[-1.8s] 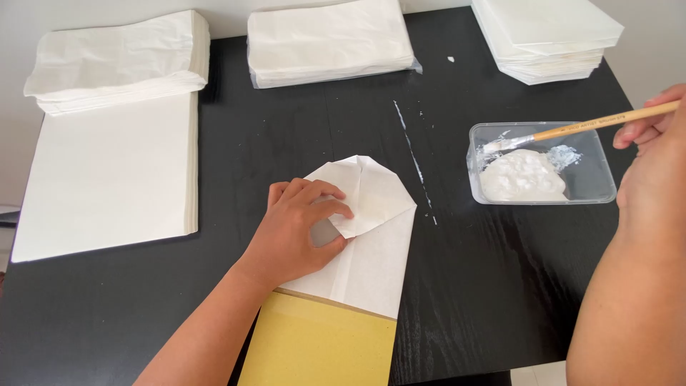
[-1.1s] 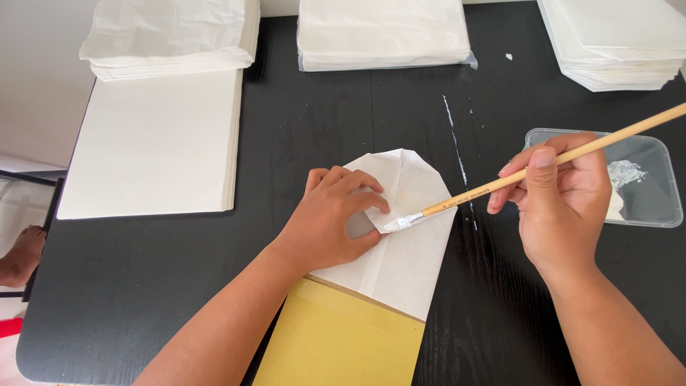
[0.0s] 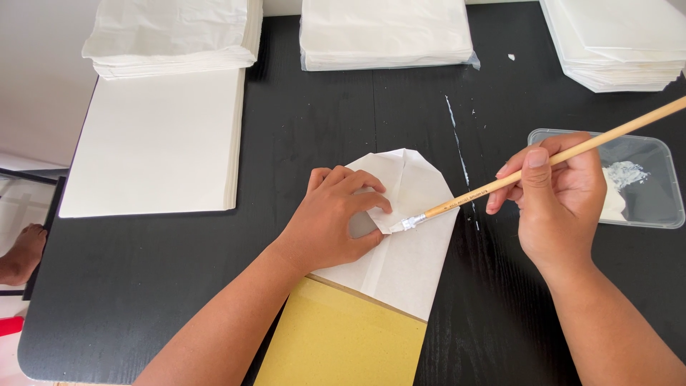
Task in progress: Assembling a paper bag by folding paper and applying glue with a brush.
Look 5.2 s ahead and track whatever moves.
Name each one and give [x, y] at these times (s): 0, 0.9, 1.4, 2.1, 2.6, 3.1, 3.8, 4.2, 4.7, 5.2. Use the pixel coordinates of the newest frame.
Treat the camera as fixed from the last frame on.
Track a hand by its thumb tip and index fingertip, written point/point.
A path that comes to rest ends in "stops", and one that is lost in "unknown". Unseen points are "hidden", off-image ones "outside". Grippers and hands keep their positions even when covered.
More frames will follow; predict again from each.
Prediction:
wooden glue brush: [547, 162] [552, 174] [549, 175] [564, 173] [565, 180] [542, 191] [547, 193] [549, 188] stops
right hand: [533, 148]/[534, 161] [561, 150]/[564, 160] [536, 161]/[545, 170] [556, 155]/[564, 165] [582, 154]/[582, 161] [523, 192]/[533, 189] [558, 184]/[562, 181] [561, 177]/[558, 174] [580, 174]/[575, 169] [571, 177]/[567, 174]

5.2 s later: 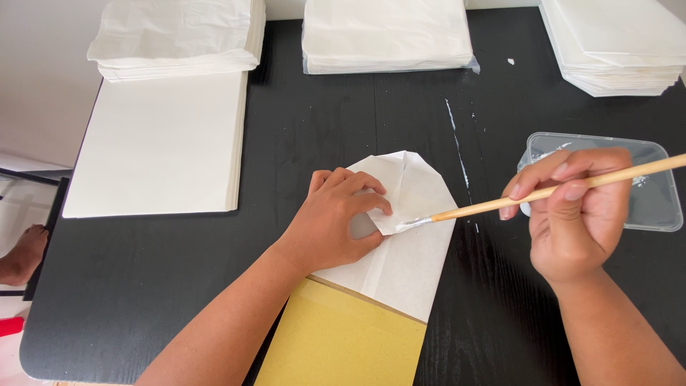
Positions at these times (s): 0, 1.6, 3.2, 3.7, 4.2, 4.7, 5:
wooden glue brush: [552, 191] [672, 142] [623, 159] stops
left hand: [381, 235]/[387, 220] [380, 233]/[384, 218] [380, 214]/[378, 176] [364, 215]/[369, 179] [356, 208]/[361, 189] stops
right hand: [569, 180]/[566, 177] outside [635, 154]/[647, 139] [407, 232]/[403, 179] [403, 222]/[402, 178] [401, 222]/[373, 211] [400, 229]/[375, 212]

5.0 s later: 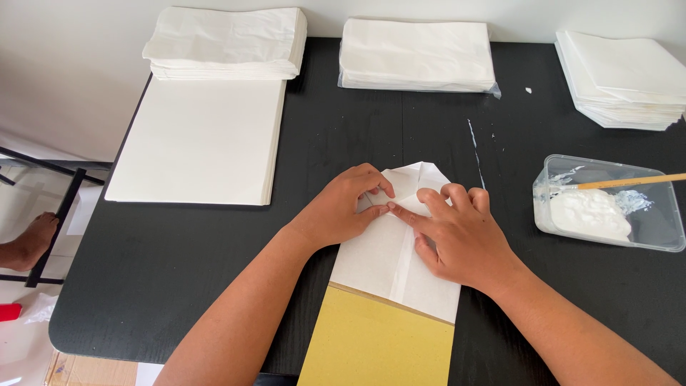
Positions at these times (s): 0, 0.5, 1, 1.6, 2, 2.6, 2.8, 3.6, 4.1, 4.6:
left hand: [388, 210]/[390, 197] [387, 209]/[392, 203] [395, 216]/[403, 203] [395, 217]/[403, 205] [395, 217]/[403, 204] [398, 213]/[406, 205] [397, 215]/[405, 206] [397, 216]/[404, 205] [397, 214]/[405, 204] [395, 209]/[403, 199]
right hand: [422, 234]/[399, 216] [428, 230]/[414, 206] [426, 222]/[411, 188] [426, 220]/[410, 182] [427, 221]/[411, 179] [430, 217]/[420, 178] [431, 216]/[415, 183] [435, 221]/[415, 189] [439, 228]/[423, 194] [434, 210]/[426, 185]

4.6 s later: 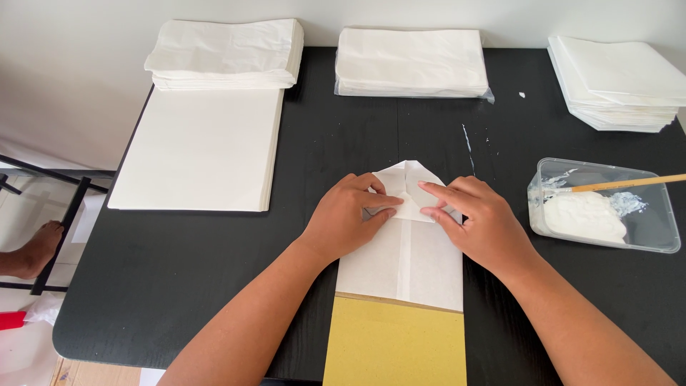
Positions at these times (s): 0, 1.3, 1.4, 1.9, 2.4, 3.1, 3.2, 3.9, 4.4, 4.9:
left hand: [390, 213]/[397, 203] [387, 213]/[394, 204] [388, 217]/[394, 205] [393, 224]/[395, 205] [381, 207]/[385, 183] [388, 213]/[397, 199] [388, 212]/[398, 199] [387, 211]/[397, 198] stops
right hand: [428, 213]/[420, 188] [415, 222]/[409, 198] [419, 217]/[412, 194] [415, 221]/[409, 199] [421, 218]/[412, 196] [423, 223]/[417, 208] [427, 221]/[419, 204] [415, 233]/[409, 211] [416, 233]/[410, 206] [424, 231]/[417, 194]

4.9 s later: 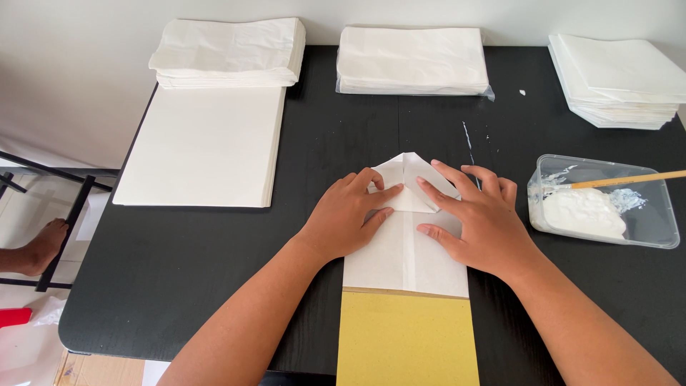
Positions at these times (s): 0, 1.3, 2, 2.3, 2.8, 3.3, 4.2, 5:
wooden glue brush: [625, 180] [625, 180] outside outside outside outside outside outside
left hand: [390, 210]/[398, 190] [374, 197]/[380, 188] [374, 201]/[383, 187] [372, 200]/[381, 186] [372, 202]/[382, 189] [378, 212]/[388, 191] stops
right hand: [425, 227]/[419, 191] outside outside outside outside outside outside outside

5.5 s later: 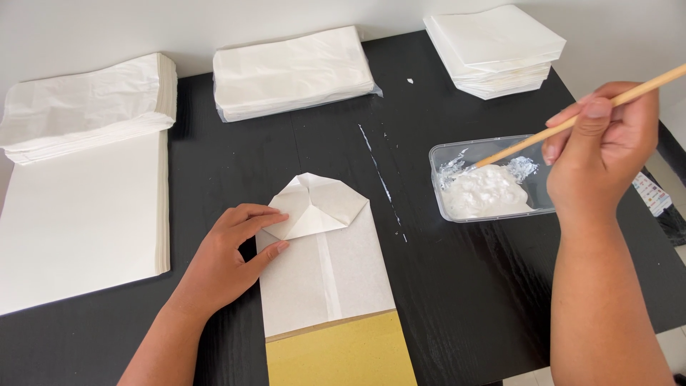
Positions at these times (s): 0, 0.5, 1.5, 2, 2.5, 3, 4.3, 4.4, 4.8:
wooden glue brush: [576, 120] [585, 121] [578, 118] [585, 120] [575, 118] [571, 115] [380, 151] [371, 160] [367, 174]
white paper bag with yellow card insert: [326, 288] [326, 288] [326, 288] [325, 288] [326, 289] [326, 289] [336, 307] stops
left hand: [282, 247]/[290, 220] [282, 246]/[290, 219] [283, 247]/[290, 220] [282, 247]/[290, 220] [281, 247]/[289, 219] [281, 245]/[289, 218] [302, 254]/[286, 228] [300, 257]/[286, 228] [309, 267]/[288, 232]
right hand: [602, 95]/[589, 106] [633, 87]/[617, 99] [615, 83]/[599, 99] [645, 78]/[622, 104] [617, 82]/[602, 99] [588, 85]/[580, 103] [421, 115]/[423, 127] [403, 128]/[407, 136] [396, 150]/[402, 148]

